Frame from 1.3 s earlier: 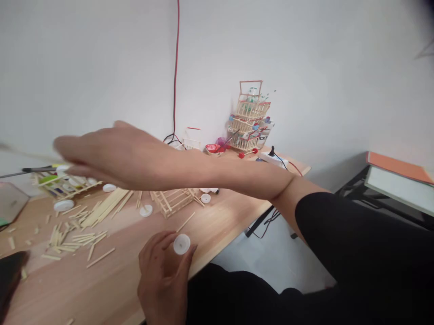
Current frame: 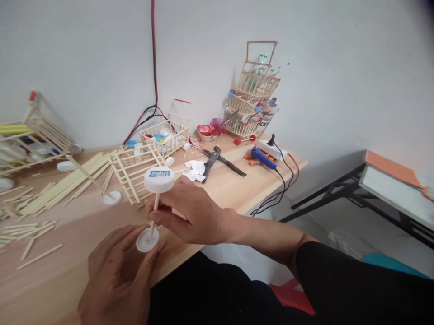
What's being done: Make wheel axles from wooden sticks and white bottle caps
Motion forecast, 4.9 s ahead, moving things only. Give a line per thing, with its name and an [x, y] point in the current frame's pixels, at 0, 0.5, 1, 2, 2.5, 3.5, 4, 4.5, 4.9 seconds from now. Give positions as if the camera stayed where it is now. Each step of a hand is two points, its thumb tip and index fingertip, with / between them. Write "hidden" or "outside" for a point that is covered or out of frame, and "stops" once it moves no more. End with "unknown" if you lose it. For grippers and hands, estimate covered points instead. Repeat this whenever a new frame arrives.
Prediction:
white bottle cap: [147, 239] [148, 239] [148, 239] [148, 240] [148, 241] hidden [115, 202] [122, 210] [122, 211]
wooden stick with blue-logo white cap attached: [157, 199] [155, 202] [156, 201] [147, 206] [139, 210] [119, 195] [99, 154] [98, 174] [105, 178]
right hand: [144, 215]/[152, 219] [141, 221]/[151, 221] [144, 217]/[153, 220] [139, 220]/[148, 223] [133, 224]/[151, 225] [122, 215]/[131, 218] [99, 179]/[126, 190] [103, 193]/[117, 201] [104, 196]/[118, 202]

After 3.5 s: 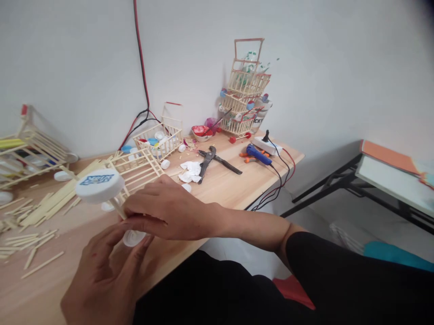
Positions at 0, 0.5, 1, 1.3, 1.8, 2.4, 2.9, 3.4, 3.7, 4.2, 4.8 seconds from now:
white bottle cap: hidden [111, 209] [119, 216] stops
wooden stick with blue-logo white cap attached: [114, 202] [91, 164] [92, 182] [100, 186] [104, 185] [106, 187] [105, 187] [104, 188] [104, 188] [105, 190] [107, 182]
right hand: [118, 222]/[127, 224] [92, 189]/[120, 198] [98, 202]/[113, 208] [99, 205]/[114, 209] [100, 206]/[117, 209] [103, 207]/[118, 210] [102, 208]/[116, 209] [101, 207]/[116, 209] [100, 207]/[115, 209] [101, 207]/[117, 209] [103, 204]/[117, 209]

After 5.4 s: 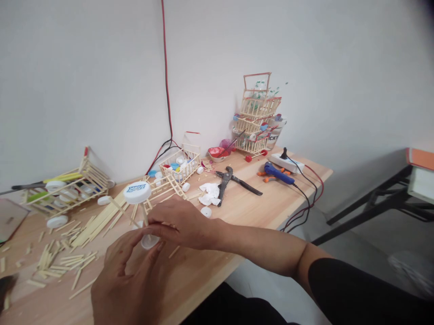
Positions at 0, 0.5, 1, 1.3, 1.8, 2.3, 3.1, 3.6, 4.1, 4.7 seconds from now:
left hand: [154, 242]/[146, 234] [155, 241]/[146, 234] [155, 241]/[144, 233] [154, 241]/[145, 234] [156, 241]/[145, 235] [155, 242]/[145, 236] [154, 243]/[145, 236] [155, 241]/[144, 234] [156, 237]/[138, 236] [155, 239]/[138, 238]

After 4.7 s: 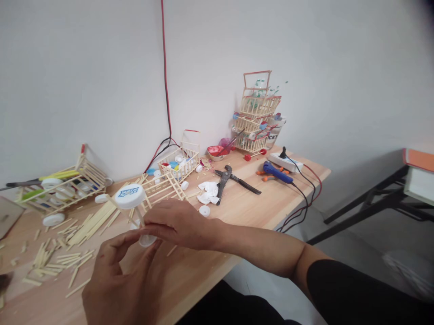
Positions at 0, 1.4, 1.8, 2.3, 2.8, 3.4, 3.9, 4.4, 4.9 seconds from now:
right hand: [138, 230]/[148, 235] [140, 226]/[155, 233] [139, 228]/[152, 235] [139, 226]/[158, 231] stops

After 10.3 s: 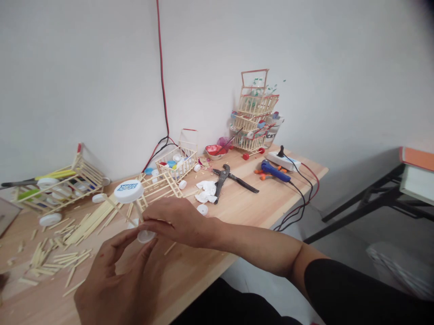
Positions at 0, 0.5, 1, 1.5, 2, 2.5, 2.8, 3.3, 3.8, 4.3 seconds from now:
white bottle cap: [145, 235] [145, 235] [145, 235] [145, 235] [145, 235] [145, 235] [146, 235] [146, 234] [149, 231] [150, 226]
wooden stick with blue-logo white cap attached: [136, 206] [136, 206] [136, 206] [136, 206] [136, 205] [136, 206] [136, 206] [137, 204] [142, 197] [150, 189]
right hand: [139, 225]/[152, 232] [137, 224]/[153, 231] [137, 225]/[151, 231] [139, 225]/[150, 233] [139, 224]/[151, 232] [139, 224]/[150, 232] [138, 225]/[149, 232] [137, 225]/[152, 231] [140, 217]/[160, 224] [139, 210]/[158, 222]

